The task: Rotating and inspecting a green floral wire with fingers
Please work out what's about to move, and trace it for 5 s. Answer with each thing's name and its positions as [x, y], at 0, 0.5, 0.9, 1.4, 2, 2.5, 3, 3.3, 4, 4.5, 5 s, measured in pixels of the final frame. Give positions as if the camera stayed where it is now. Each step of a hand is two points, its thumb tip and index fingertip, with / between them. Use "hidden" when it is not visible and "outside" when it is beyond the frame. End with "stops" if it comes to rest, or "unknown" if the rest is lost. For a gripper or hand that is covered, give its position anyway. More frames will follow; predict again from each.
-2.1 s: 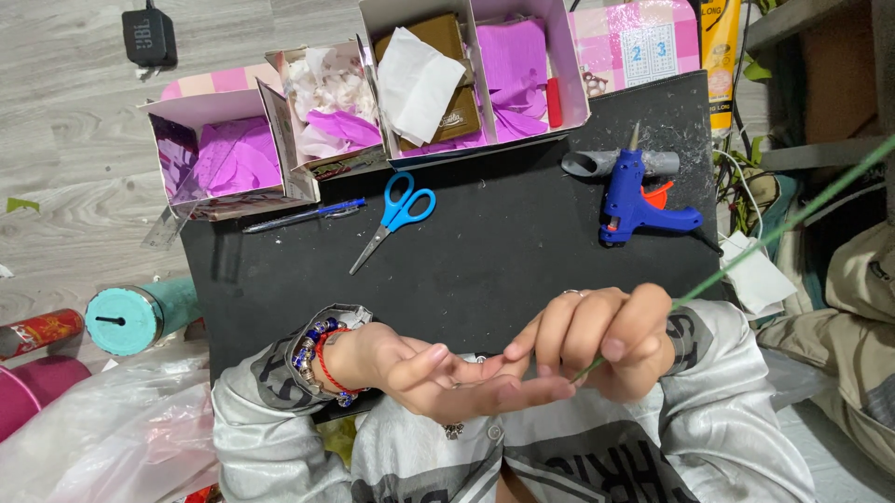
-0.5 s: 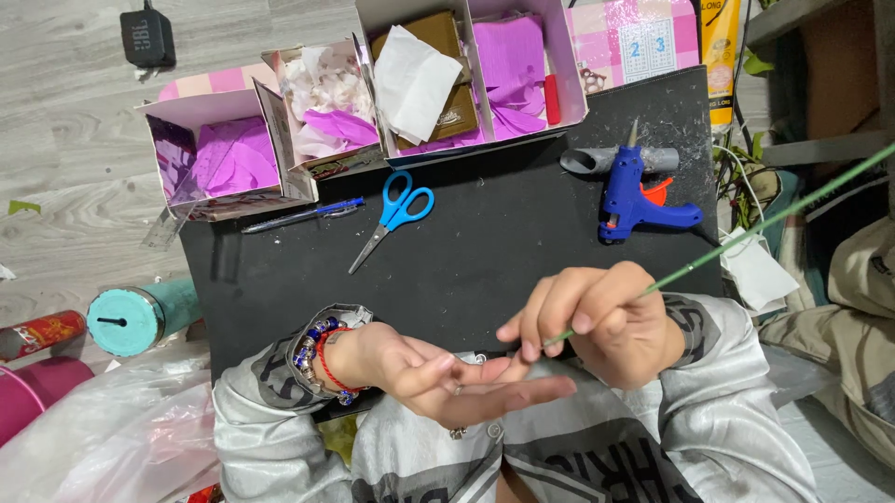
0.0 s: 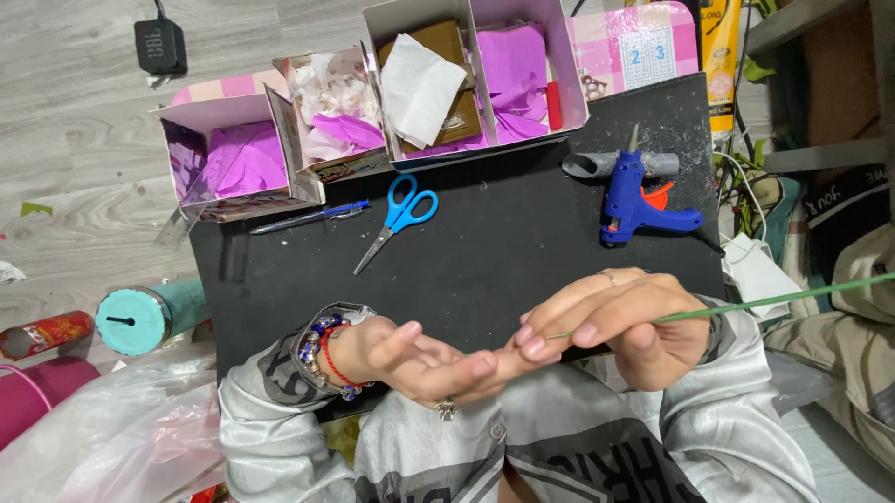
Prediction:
green floral wire: [755, 303] [766, 307] [771, 317] [802, 336] [763, 222] [752, 333] [745, 330] [745, 345] [740, 328] [737, 338] [730, 305]
left hand: [487, 383]/[526, 349] [512, 376]/[524, 354] [505, 433]/[532, 394] [499, 453]/[518, 423] [480, 382]/[487, 385] [487, 436]/[515, 384] [500, 429]/[511, 388] [498, 406]/[522, 386] [488, 413]/[522, 380] [499, 428]/[520, 402] [490, 417]/[517, 391]
right hand: [642, 337]/[580, 339] [688, 325]/[629, 324] [648, 365]/[591, 359] [609, 367]/[566, 358] [539, 342]/[519, 342] [649, 363]/[610, 366] [623, 379]/[593, 387] [634, 383]/[596, 390] [627, 378]/[591, 388] [626, 386]/[596, 387] [613, 369]/[580, 372]

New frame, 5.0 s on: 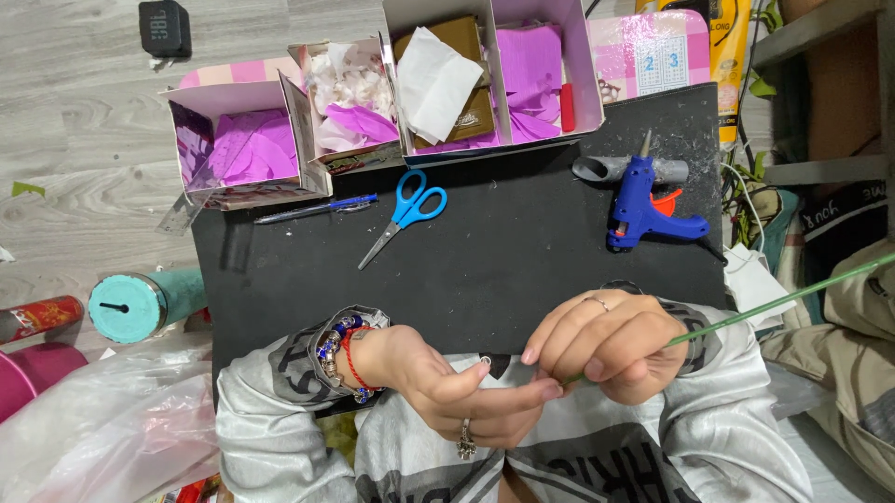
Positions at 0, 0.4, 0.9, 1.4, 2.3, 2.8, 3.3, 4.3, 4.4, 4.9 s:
green floral wire: [755, 310] [758, 306] [755, 319] [753, 312] [755, 345] [757, 379] [757, 349] [749, 338] stops
left hand: [503, 416]/[529, 391] [498, 413]/[531, 391] [484, 409]/[527, 393] [485, 412]/[520, 393] [484, 424]/[534, 418] [498, 427]/[533, 408] [495, 425]/[537, 410] [501, 434]/[535, 413] [502, 431]/[533, 413] [518, 439]/[534, 418]
right hand: [637, 372]/[598, 373] [656, 360]/[605, 358] [645, 372]/[606, 390] [643, 370]/[605, 387] [652, 375]/[611, 381] [646, 402]/[617, 403] [647, 387]/[611, 398] [643, 390]/[611, 397] [643, 391]/[610, 403] [642, 403]/[615, 405]

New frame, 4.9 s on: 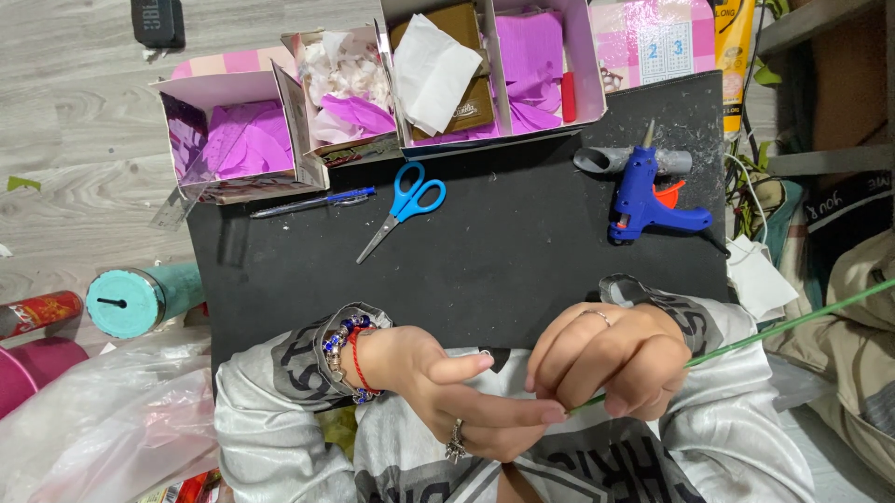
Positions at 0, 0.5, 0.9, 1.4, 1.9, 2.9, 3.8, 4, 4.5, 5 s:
green floral wire: [755, 337] [756, 333] [757, 328] outside outside [799, 398] [785, 404] [783, 398] [782, 383] [776, 396]
left hand: [517, 435]/[534, 414] [522, 426]/[537, 415] [510, 417]/[531, 412] [511, 494]/[540, 435] [512, 436]/[522, 424] [511, 433]/[527, 395] [511, 418]/[531, 391] [512, 412]/[525, 387] [514, 417]/[516, 400] [511, 438]/[529, 427]
right hand: [645, 401]/[616, 403] [635, 404]/[628, 405] [645, 373]/[605, 384] [602, 357]/[572, 364] [777, 447]/[774, 452] [655, 414]/[625, 393] [645, 401]/[619, 400] [628, 385]/[621, 399] [626, 383]/[626, 396] [634, 409]/[633, 401]

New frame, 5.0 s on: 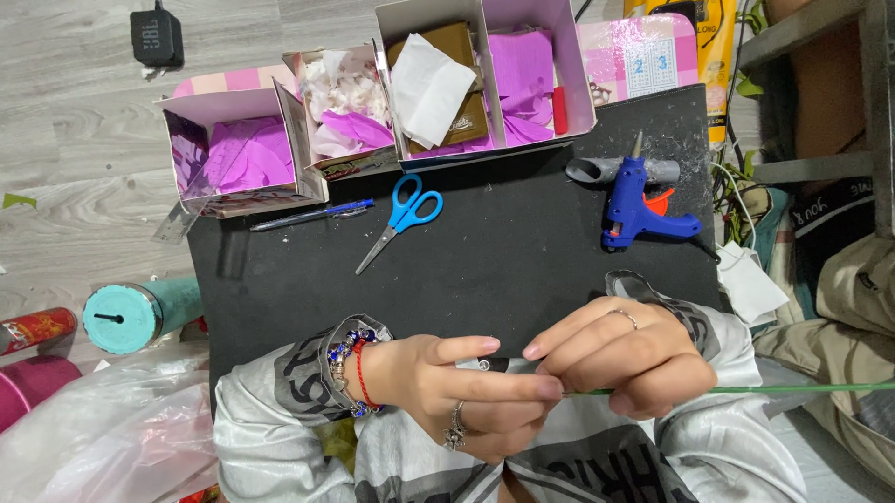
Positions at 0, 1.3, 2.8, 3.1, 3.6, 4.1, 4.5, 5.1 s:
green floral wire: [762, 388] [755, 367] [754, 362] [768, 319] [669, 255] [781, 361] [774, 378] [769, 382]
left hand: [513, 438]/[530, 427] [518, 414]/[518, 423] [514, 404]/[526, 407] [504, 376]/[528, 370] [533, 433]/[517, 409] [529, 446]/[542, 388] [530, 441]/[543, 386] [534, 440]/[539, 387]
right hand: [631, 406]/[629, 398] [674, 389]/[634, 390] [659, 384]/[620, 383] [585, 382]/[557, 380] [587, 364]/[568, 374] [696, 388]/[648, 378] [688, 394]/[636, 390] [679, 392]/[630, 391]

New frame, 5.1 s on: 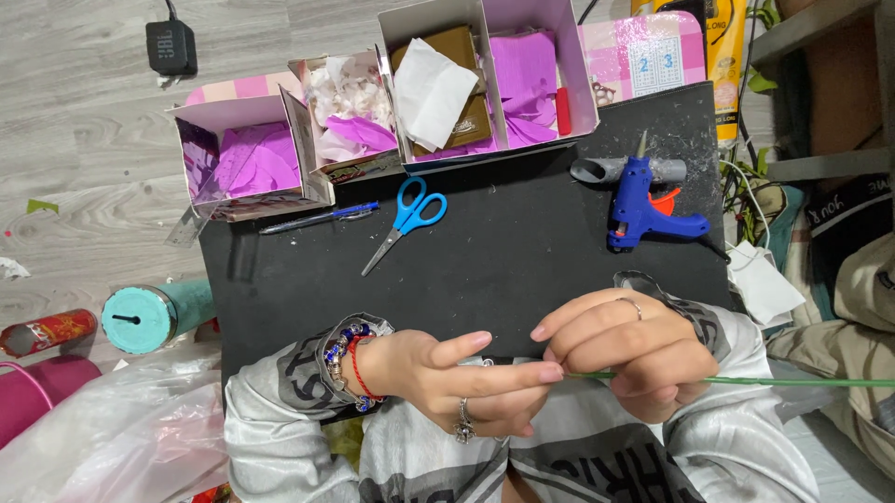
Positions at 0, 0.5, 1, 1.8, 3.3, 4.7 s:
green floral wire: [762, 381] [755, 394] [763, 402] [767, 383] [755, 387] [729, 336]
left hand: [531, 439]/[537, 386] [523, 463]/[538, 424] outside/[535, 450] [530, 468]/[541, 419] outside/[535, 461] [516, 431]/[541, 409]
right hand: [669, 391]/[625, 390] [636, 393]/[629, 390] [624, 396]/[620, 395] [677, 396]/[637, 381] [645, 389]/[622, 392] [617, 362]/[585, 375]

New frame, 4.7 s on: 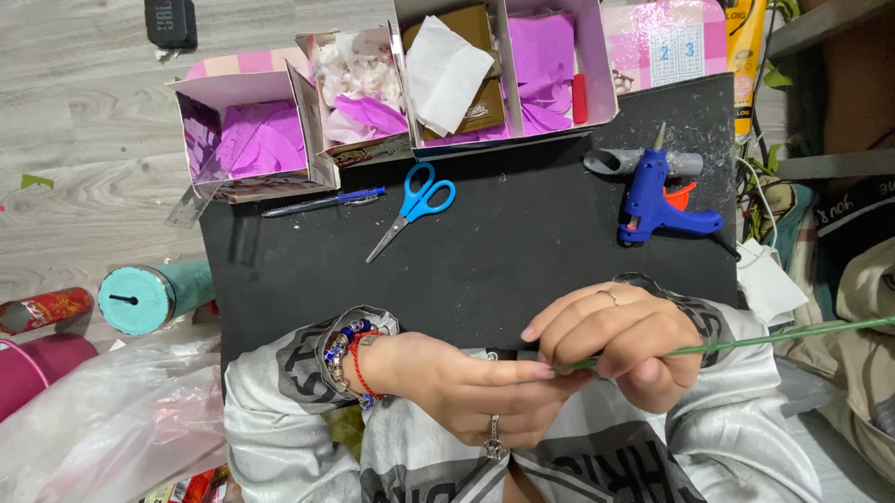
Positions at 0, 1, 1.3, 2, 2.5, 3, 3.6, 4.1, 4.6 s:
green floral wire: [762, 340] [761, 343] [759, 367] [758, 366] [757, 370] [754, 380] [752, 389] [753, 391] [743, 441]
left hand: [530, 428]/[555, 406] [528, 418]/[551, 407] [532, 419]/[553, 412] [528, 421]/[549, 414] [531, 420]/[551, 413] [528, 418]/[548, 409] [531, 414]/[550, 406] [530, 417]/[548, 406] [537, 434]/[547, 429]
right hand: [647, 364]/[608, 375] [651, 369]/[609, 376] [650, 381]/[616, 382] [646, 374]/[622, 381] [643, 380]/[617, 383] [646, 378]/[631, 382] [650, 392]/[611, 383] [643, 390]/[610, 385] [624, 407]/[617, 406]

